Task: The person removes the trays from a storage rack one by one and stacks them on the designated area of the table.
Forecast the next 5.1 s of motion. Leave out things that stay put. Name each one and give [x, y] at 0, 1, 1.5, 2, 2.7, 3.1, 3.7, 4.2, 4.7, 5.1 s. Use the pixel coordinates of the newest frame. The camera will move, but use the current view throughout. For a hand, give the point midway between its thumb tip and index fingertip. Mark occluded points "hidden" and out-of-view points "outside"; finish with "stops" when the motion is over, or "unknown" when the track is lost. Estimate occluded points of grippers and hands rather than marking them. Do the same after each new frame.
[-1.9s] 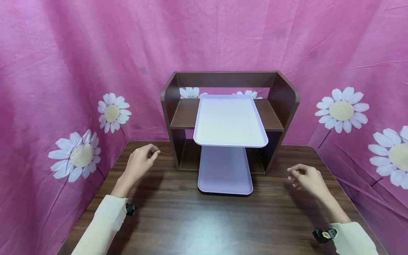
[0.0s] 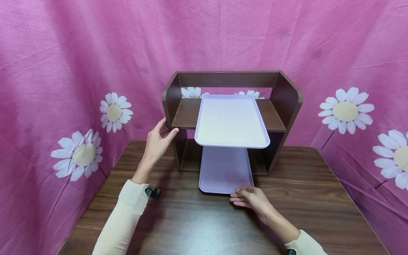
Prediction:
lavender plastic tray: [226, 164] [226, 164] [227, 164] [232, 162] [234, 160] [234, 158] [234, 159] [233, 160] [233, 161] [235, 163]
right hand: [241, 193] [234, 199] [235, 193] [244, 188] [251, 185] [253, 182] [258, 179] [262, 176] [266, 173] [270, 172]

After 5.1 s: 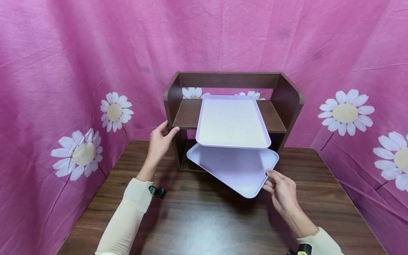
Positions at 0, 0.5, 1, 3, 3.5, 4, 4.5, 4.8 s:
lavender plastic tray: [235, 164] [234, 167] [233, 170] [230, 197] [228, 203] [228, 207] stops
right hand: [271, 173] [276, 172] [278, 173] [278, 197] [275, 202] [272, 205] stops

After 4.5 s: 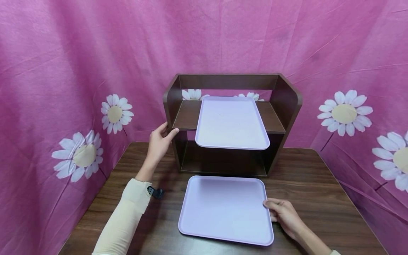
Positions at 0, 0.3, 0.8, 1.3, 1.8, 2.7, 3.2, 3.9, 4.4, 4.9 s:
right hand: [267, 205] [269, 205] [268, 205] [269, 204] [269, 205] [270, 190] [264, 170] [253, 157] [244, 148] [246, 142]

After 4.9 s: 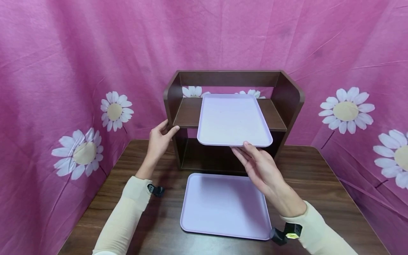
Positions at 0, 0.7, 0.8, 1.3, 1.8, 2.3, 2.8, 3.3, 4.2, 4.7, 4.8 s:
pale lavender tray with whitish surface: [233, 118] [239, 119] [240, 119] [242, 120] [243, 121] [242, 121] [243, 122] [240, 124] [237, 132] [236, 138] [236, 140]
right hand: [248, 140] [259, 137] [262, 136] [266, 138] [272, 140] [274, 138] [281, 138] [284, 137] [294, 138] stops

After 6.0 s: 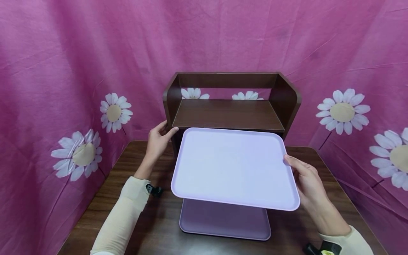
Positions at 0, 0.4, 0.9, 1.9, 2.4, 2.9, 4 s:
pale lavender tray with whitish surface: [235, 166] [234, 173] [232, 181] [231, 194] [228, 200] [227, 202] [225, 204]
right hand: [291, 159] [289, 166] [285, 174] [279, 187] [274, 193] [269, 194] [268, 199]

